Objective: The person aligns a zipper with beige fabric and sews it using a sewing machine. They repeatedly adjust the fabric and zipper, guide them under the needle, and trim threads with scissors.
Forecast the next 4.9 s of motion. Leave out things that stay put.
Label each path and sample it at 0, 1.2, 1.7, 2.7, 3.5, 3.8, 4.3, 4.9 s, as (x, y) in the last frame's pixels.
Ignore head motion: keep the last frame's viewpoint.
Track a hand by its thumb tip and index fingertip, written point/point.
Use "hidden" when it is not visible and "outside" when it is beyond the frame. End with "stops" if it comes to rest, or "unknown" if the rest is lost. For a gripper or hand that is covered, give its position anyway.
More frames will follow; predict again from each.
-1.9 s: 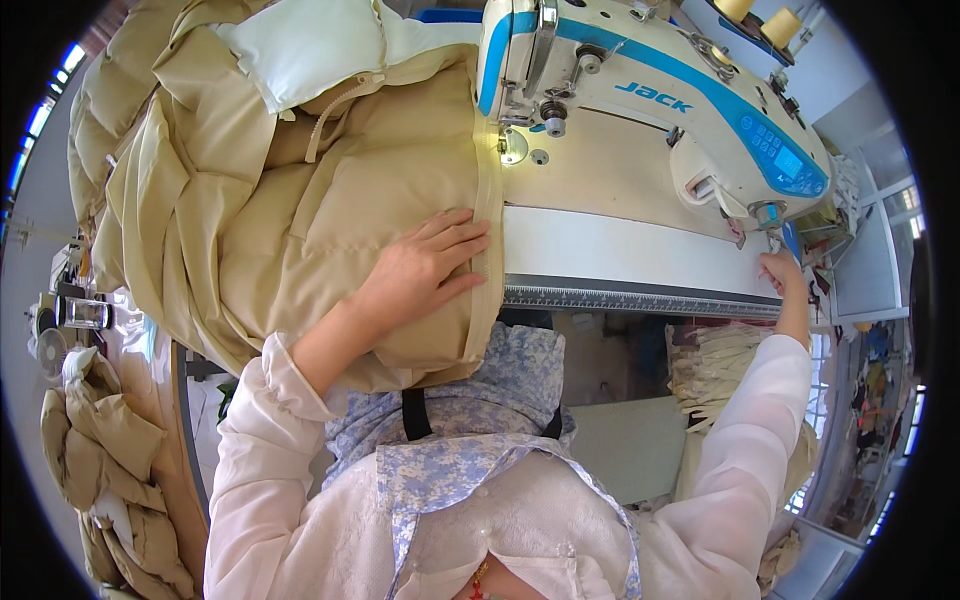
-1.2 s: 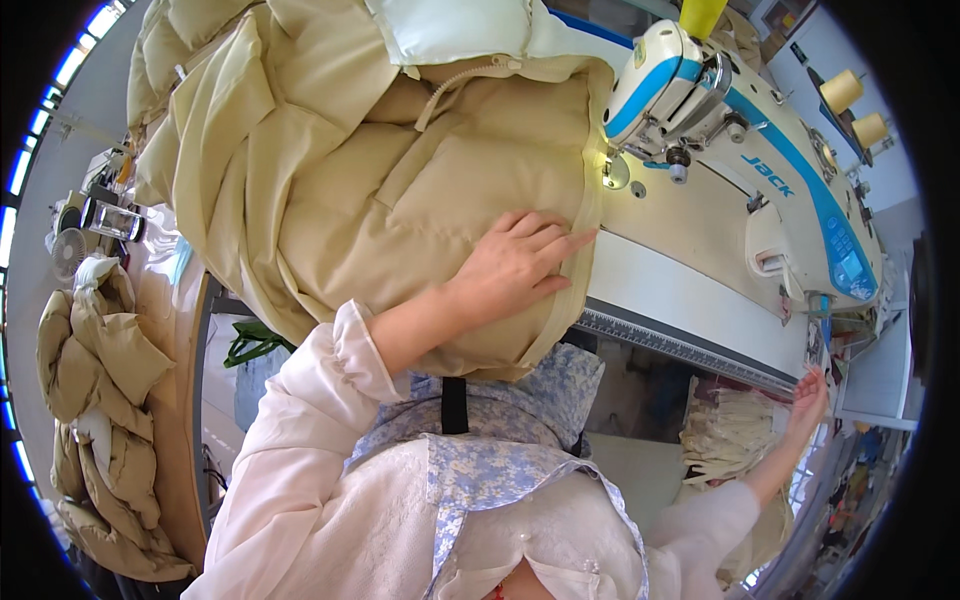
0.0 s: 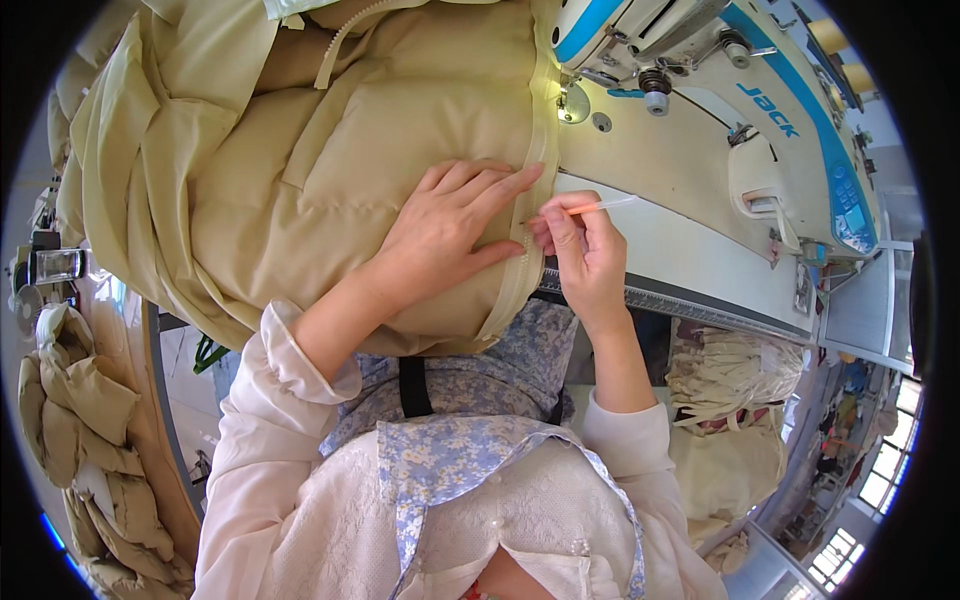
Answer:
beige padded jacket: hidden (293, 146) (285, 164) (272, 151) (305, 50) (295, 60) (289, 91) (291, 113)
orange and white marking pen: (581, 208) (622, 221) (570, 190) hidden hidden hidden hidden (594, 203)
beige zipper: hidden (515, 187) (512, 196) (510, 198) (497, 164) (482, 174) (481, 186) (487, 213)
right hand: (544, 210)/(542, 214) (604, 208)/(581, 199) (537, 183)/(526, 186) (580, 243)/(565, 207) (457, 349)/(434, 331) (467, 338)/(447, 312) (494, 272)/(501, 217) (582, 181)/(552, 192)

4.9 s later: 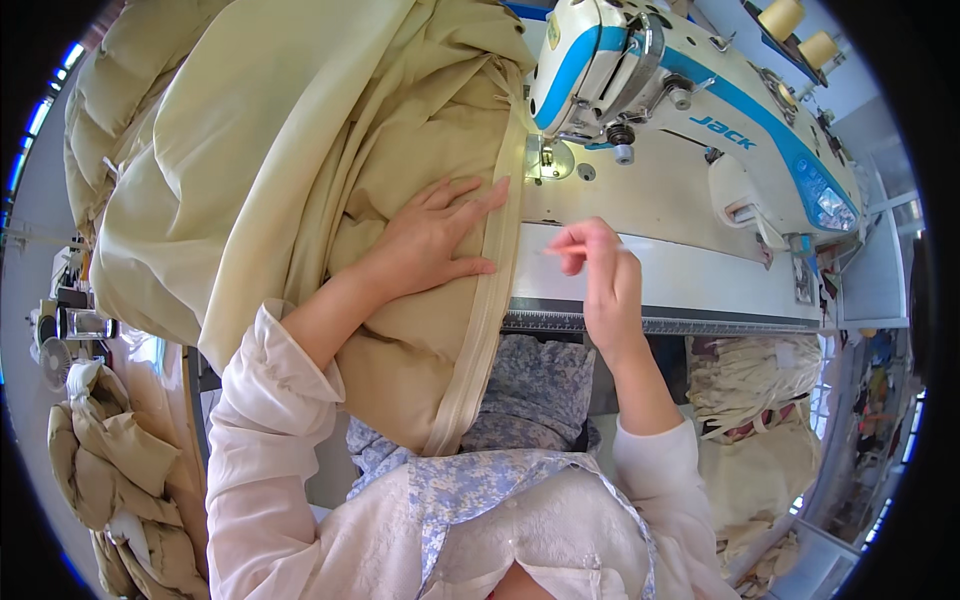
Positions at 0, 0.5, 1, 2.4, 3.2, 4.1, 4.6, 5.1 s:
beige padded jacket: (315, 195) (316, 205) (315, 211) (302, 214) (313, 234) (308, 224) (311, 213) (311, 224)
orange and white marking pen: (585, 249) (538, 211) (531, 216) (524, 181) (531, 219) (583, 213) (540, 198) (528, 204)
left hand: (488, 271)/(507, 183) (492, 272)/(507, 181) (493, 272)/(511, 183) (463, 299)/(482, 260) (463, 297)/(482, 261) (465, 289)/(485, 245) (472, 276)/(484, 234) (473, 279)/(487, 236)
right hand: (571, 232)/(548, 245) (503, 217)/(504, 223) (498, 222)/(503, 223) (509, 197)/(501, 195) (495, 223)/(501, 220) (547, 207)/(538, 203) (510, 198)/(511, 199) (498, 206)/(504, 202)

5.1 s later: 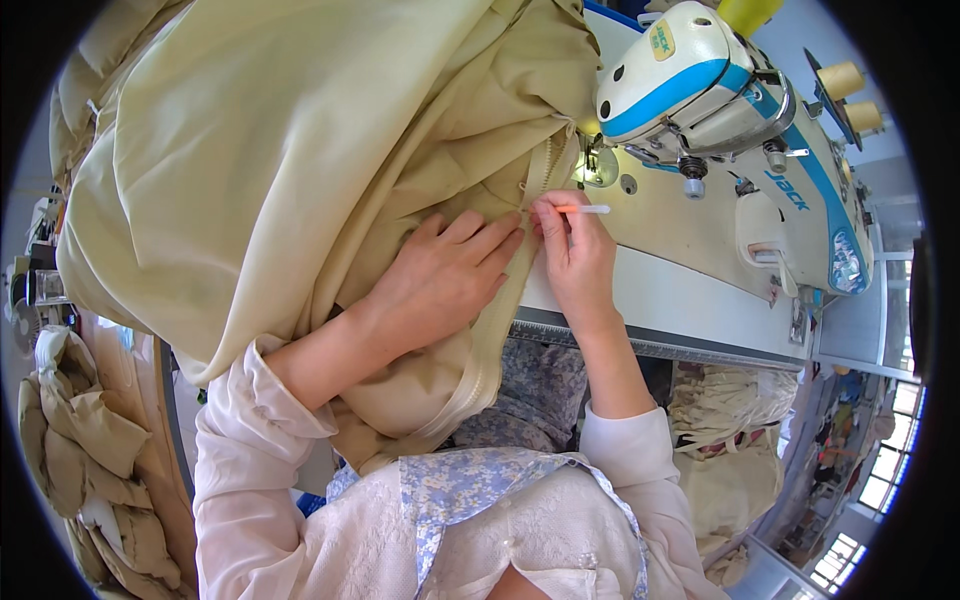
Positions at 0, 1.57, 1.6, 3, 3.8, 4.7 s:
beige padded jacket: (315, 195) (340, 140) (335, 141) (313, 203) (293, 169) (235, 185)
beige zipper: (511, 277) (530, 263) (527, 262) (550, 220) (588, 251) (329, 220)
left hand: (493, 280)/(515, 235) (546, 211)/(555, 187) (544, 209)/(550, 185) outside (542, 63)/(538, 62) (177, 437)/(179, 440)
right hand: (535, 205)/(540, 201) (623, 249)/(619, 253) (605, 228)/(609, 237) (505, 382)/(488, 349) (606, 115)/(559, 153) outside/(525, 9)

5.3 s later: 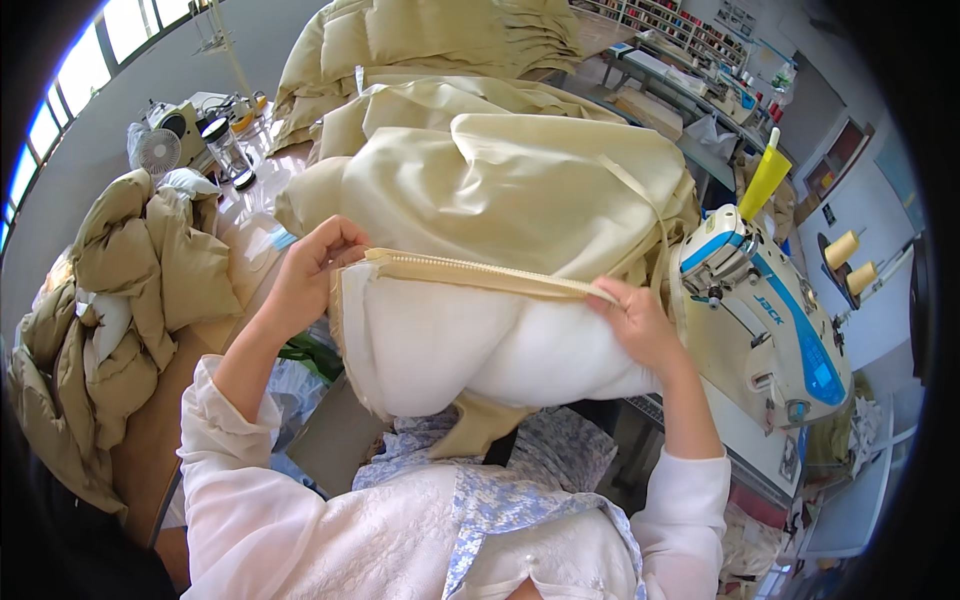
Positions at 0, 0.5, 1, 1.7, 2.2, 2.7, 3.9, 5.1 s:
beige padded jacket: (487, 240) (517, 234) (520, 236) (487, 227) (495, 229) (457, 266) (470, 173) (532, 213)
beige zipper: (487, 276) (569, 370) (672, 333) (627, 338) (626, 301) (625, 280) hidden (597, 388)
left hand: (362, 247)/(367, 245) (492, 272)/(502, 265) (518, 356)/(518, 353) (500, 388)/(498, 382) (458, 299)/(465, 311) (390, 340)/(403, 342) (607, 294)/(616, 276) (641, 197)/(650, 196)
right hand: (584, 302)/(580, 293) (523, 302)/(527, 307) (520, 335)/(530, 351) (589, 272)/(598, 289) (432, 413)/(419, 393) (601, 193)/(605, 196) (410, 371)/(402, 354) (557, 375)/(542, 362)

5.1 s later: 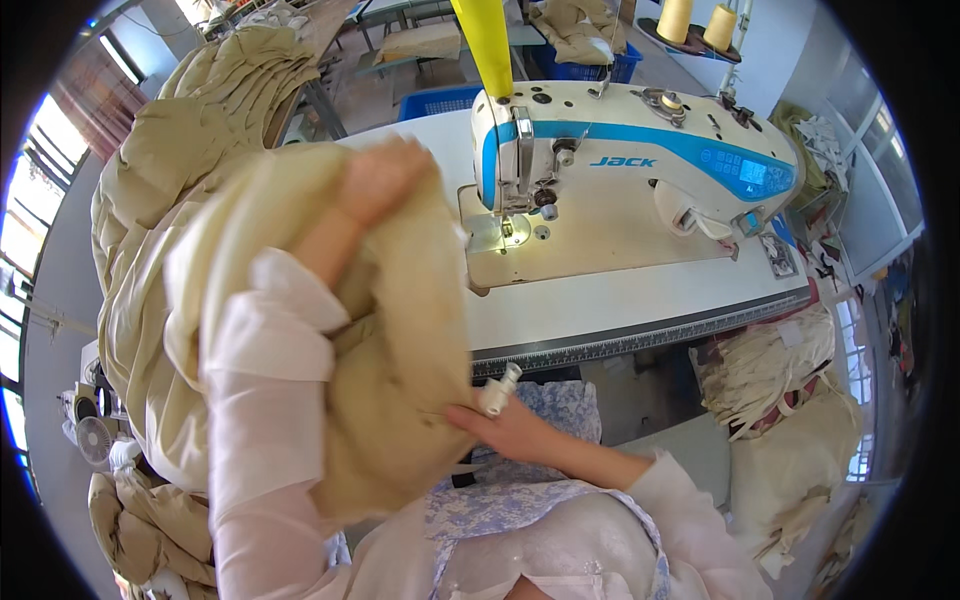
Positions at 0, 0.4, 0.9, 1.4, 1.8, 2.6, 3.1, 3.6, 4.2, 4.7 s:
beige padded jacket: (300, 307) (343, 290) (335, 291) (333, 291) (334, 289) (352, 331) (357, 331) (357, 331) (359, 313) (365, 303)
beige zipper: (499, 390) (568, 404) (522, 384) (526, 396) (522, 412) (537, 426) (526, 386) (519, 398) (510, 346) (520, 329)
left hand: (417, 162)/(425, 152) (439, 180)/(443, 190) (466, 225)/(452, 221) (486, 205)/(479, 201) (475, 193)/(480, 185) (425, 291)/(445, 272) (518, 382)/(514, 365) (513, 392)/(508, 383) (520, 253)/(513, 251) (516, 254)/(510, 248)
right hand: (444, 416)/(432, 404) (520, 383)/(506, 379) (465, 391)/(447, 392) (491, 410)/(492, 421) (483, 425)/(480, 422) (521, 426)/(523, 419) (506, 395)/(517, 382) (511, 405)/(513, 390) (492, 458)/(487, 450) (513, 412)/(502, 411)

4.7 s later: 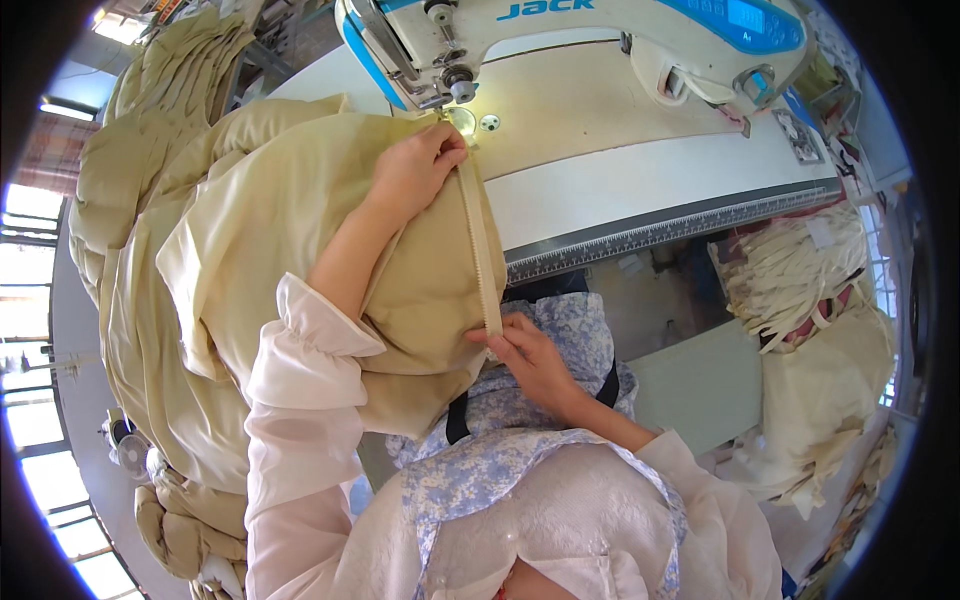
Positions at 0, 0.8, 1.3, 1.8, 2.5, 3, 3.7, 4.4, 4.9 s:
beige padded jacket: (300, 255) (313, 252) (320, 256) (305, 253) (299, 264) (313, 261) (307, 262) stops
beige zipper: (480, 240) (472, 258) (475, 268) (480, 275) (480, 262) (477, 270) (478, 263) (478, 234) (484, 216)
left hand: (460, 154)/(453, 149) (457, 162)/(448, 154) (461, 169)/(453, 159) (466, 191)/(467, 174) (476, 236)/(463, 189) (468, 233)/(456, 191) (469, 236)/(461, 190) (479, 238)/(468, 191) (482, 241)/(467, 191)
right hand: (489, 340)/(479, 339) (485, 352)/(492, 358) (482, 358)/(496, 367) (483, 362)/(490, 360) (492, 370)/(504, 370) (489, 369)/(495, 368) (491, 370)/(499, 368) (516, 320)/(530, 316) (479, 143)/(488, 134)

